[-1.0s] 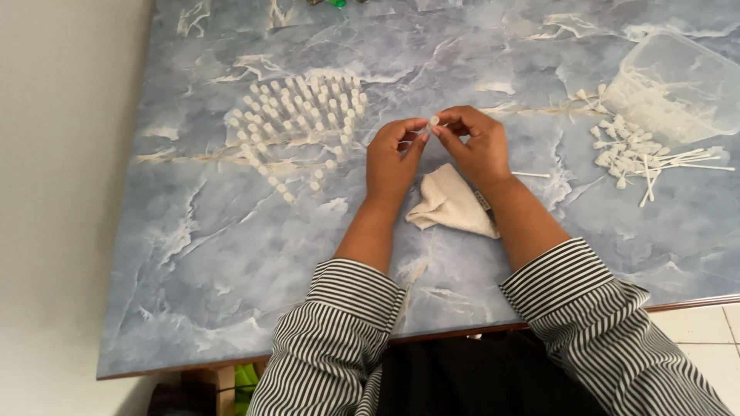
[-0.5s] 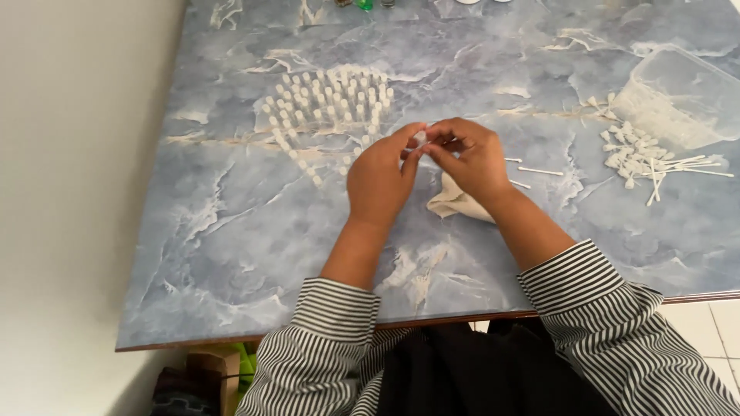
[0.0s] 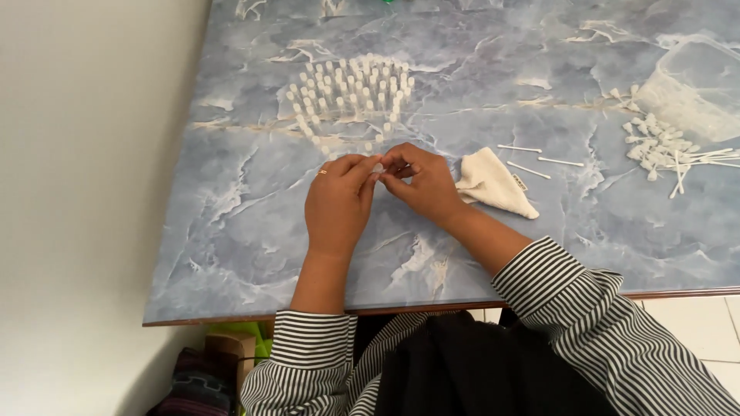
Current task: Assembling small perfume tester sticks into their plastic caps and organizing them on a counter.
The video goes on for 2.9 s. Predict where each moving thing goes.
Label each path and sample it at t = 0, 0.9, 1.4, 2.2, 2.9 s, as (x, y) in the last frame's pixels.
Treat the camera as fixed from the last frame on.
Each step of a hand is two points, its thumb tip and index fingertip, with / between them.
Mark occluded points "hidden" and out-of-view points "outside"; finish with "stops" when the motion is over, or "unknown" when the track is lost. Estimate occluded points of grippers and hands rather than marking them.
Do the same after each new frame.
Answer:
clear perfume tester vial with white cap: (378, 171) (366, 179) stops
left hand: (374, 176)/(378, 160) (350, 174)/(362, 174) stops
right hand: (381, 175)/(383, 163) (368, 181)/(371, 169) (370, 183)/(374, 176) stops

